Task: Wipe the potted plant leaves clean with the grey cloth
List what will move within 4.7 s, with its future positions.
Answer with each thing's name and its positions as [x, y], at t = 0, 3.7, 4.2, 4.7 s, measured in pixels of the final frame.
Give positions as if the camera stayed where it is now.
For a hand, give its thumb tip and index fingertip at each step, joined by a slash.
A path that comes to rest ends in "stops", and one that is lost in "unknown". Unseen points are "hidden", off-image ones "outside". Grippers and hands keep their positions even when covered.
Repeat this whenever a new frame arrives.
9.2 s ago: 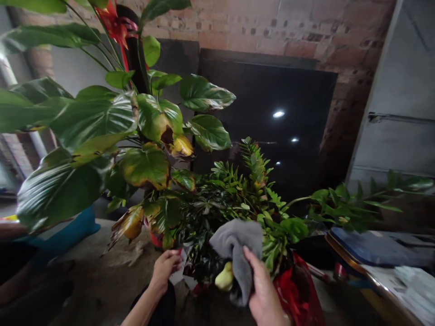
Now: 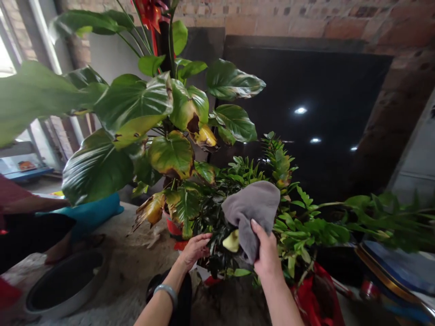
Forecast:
grey cloth with yellow underside: [250, 216] [283, 288] [269, 293] [241, 283]
right hand: [251, 224]/[248, 222] [299, 287]/[295, 285] [281, 289]/[278, 290] [251, 265]/[244, 267]

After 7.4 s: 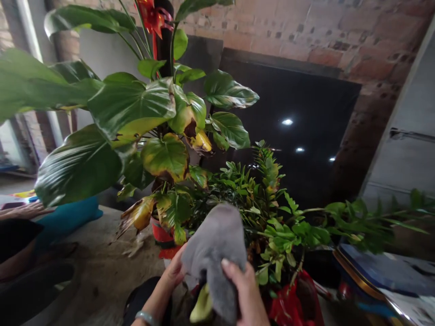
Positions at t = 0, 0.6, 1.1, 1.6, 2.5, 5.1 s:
grey cloth with yellow underside: [217, 254] [242, 236] [238, 236] [226, 254] [230, 267] [217, 287]
right hand: [223, 258]/[224, 255] [243, 243]/[240, 241] [238, 247]/[238, 242] [233, 259]/[231, 255] [241, 261]/[239, 261] [310, 282]/[306, 282]

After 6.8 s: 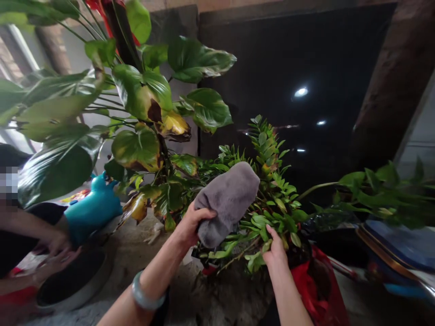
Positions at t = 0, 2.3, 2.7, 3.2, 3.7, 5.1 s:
grey cloth with yellow underside: [226, 203] [219, 282] [204, 283] [202, 269] [183, 255] [209, 209]
left hand: [217, 220]/[219, 199] [201, 279]/[212, 254] [189, 270]/[198, 246] [187, 262]/[192, 243] [162, 253]/[166, 240] [202, 221]/[199, 211]
right hand: [264, 225]/[265, 225] [264, 226]/[266, 224] [264, 233]/[265, 236] [265, 232]/[265, 232] stops

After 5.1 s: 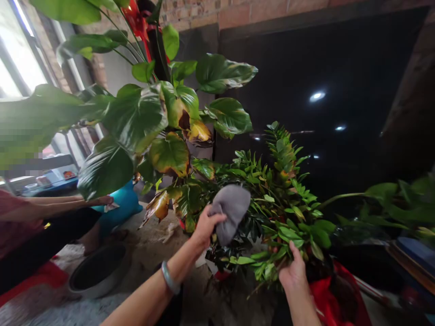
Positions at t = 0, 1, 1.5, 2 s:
grey cloth with yellow underside: [230, 211] [252, 206] [262, 208] [246, 219]
left hand: [224, 222]/[219, 213] [247, 218]/[243, 208] [254, 221]/[248, 210] [244, 232]/[239, 221]

